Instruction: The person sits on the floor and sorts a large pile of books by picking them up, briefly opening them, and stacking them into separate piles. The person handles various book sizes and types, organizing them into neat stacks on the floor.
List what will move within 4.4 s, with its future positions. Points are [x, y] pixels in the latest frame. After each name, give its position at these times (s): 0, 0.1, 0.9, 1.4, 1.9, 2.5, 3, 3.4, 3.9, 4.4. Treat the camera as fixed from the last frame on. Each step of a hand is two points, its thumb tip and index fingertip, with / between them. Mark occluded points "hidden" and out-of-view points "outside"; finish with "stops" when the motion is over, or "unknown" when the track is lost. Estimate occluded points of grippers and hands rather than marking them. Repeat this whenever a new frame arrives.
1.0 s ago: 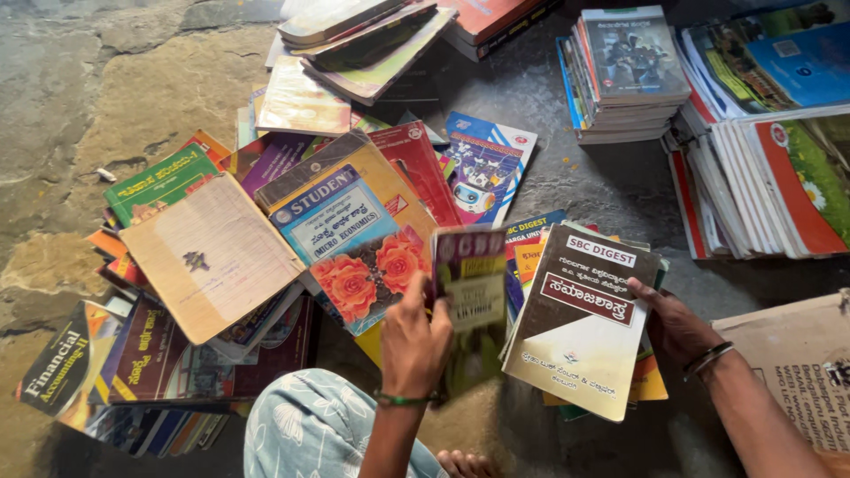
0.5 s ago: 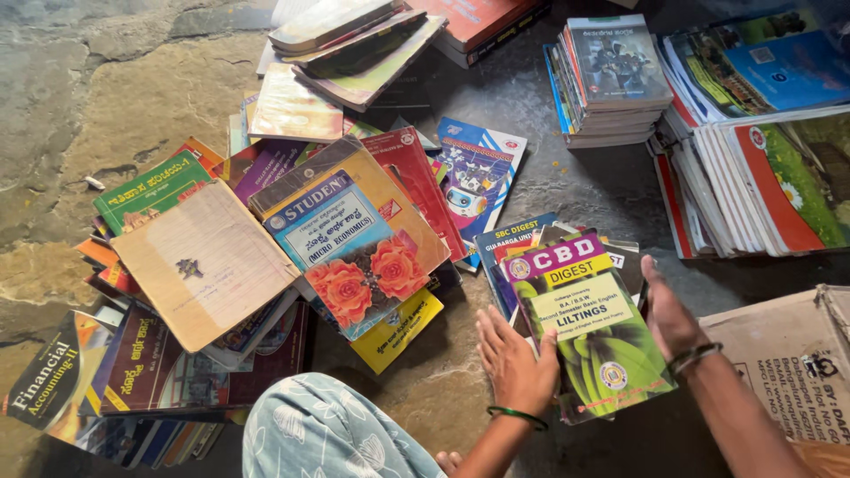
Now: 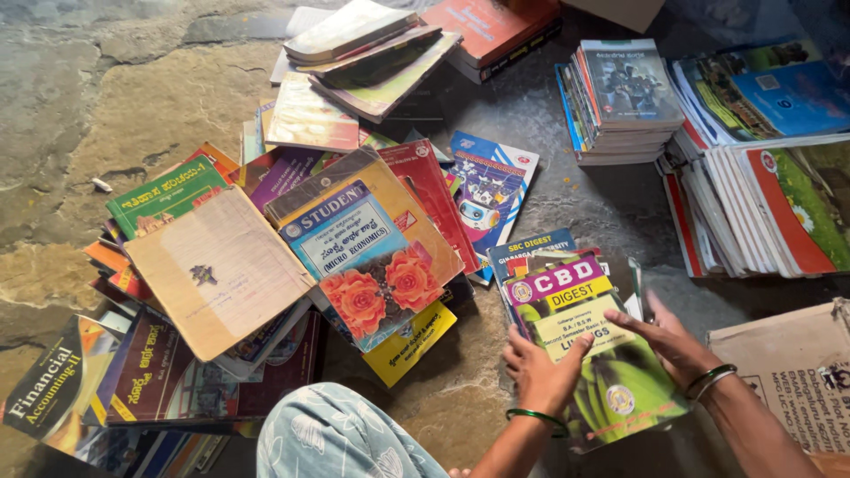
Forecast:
green and purple CBD Digest book: [595, 348] [593, 349] hidden hidden hidden hidden [545, 292] [642, 242] [647, 240] [538, 104]
stack of small digest books: [579, 340] [579, 341] [607, 310] [600, 289] [611, 289] [596, 310] [539, 296] [624, 245] [629, 244] [524, 111]
left hand: [586, 341]/[507, 330] [572, 334]/[500, 330] [597, 362]/[530, 242] [572, 340]/[507, 248] [559, 329]/[514, 270] [542, 328]/[507, 281] [539, 326]/[508, 308] [599, 348]/[557, 286] [529, 310]/[524, 292] [467, 268]/[470, 250]
right hand: [610, 313]/[626, 289] [608, 318]/[607, 313] [666, 335]/[645, 254] [581, 340]/[589, 273] [636, 294]/[596, 283] [600, 306]/[597, 287] [570, 362]/[564, 340] [647, 319]/[633, 303] [652, 301]/[644, 293] [549, 183]/[543, 184]

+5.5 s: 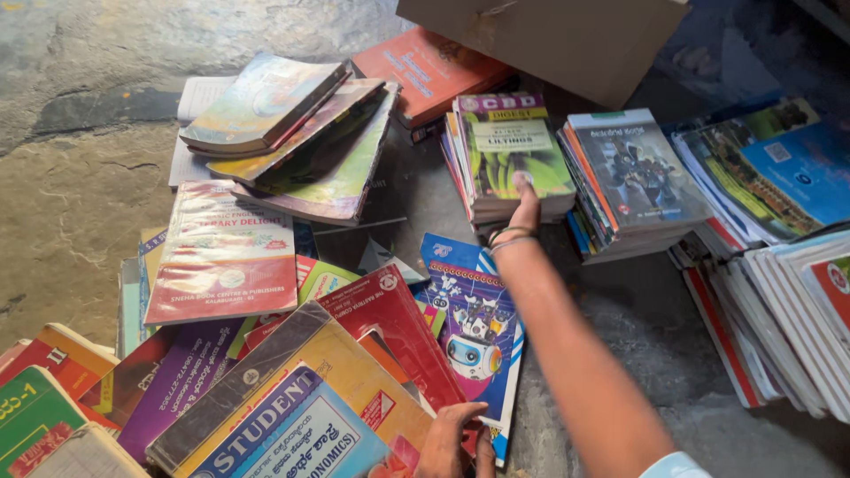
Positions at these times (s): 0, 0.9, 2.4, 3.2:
stack of small notebooks with grey-blue cover: [635, 182] [631, 170] [611, 145] [611, 145]
blue Student economics book with roses: [299, 441] [299, 441] [330, 462] [507, 362]
left hand: [481, 428]/[479, 404] [457, 416]/[450, 399] [319, 447]/[242, 448] [237, 461]/[183, 444]
right hand: [517, 176]/[511, 177] [683, 222]/[611, 207] outside/[418, 424] [551, 385]/[546, 370]

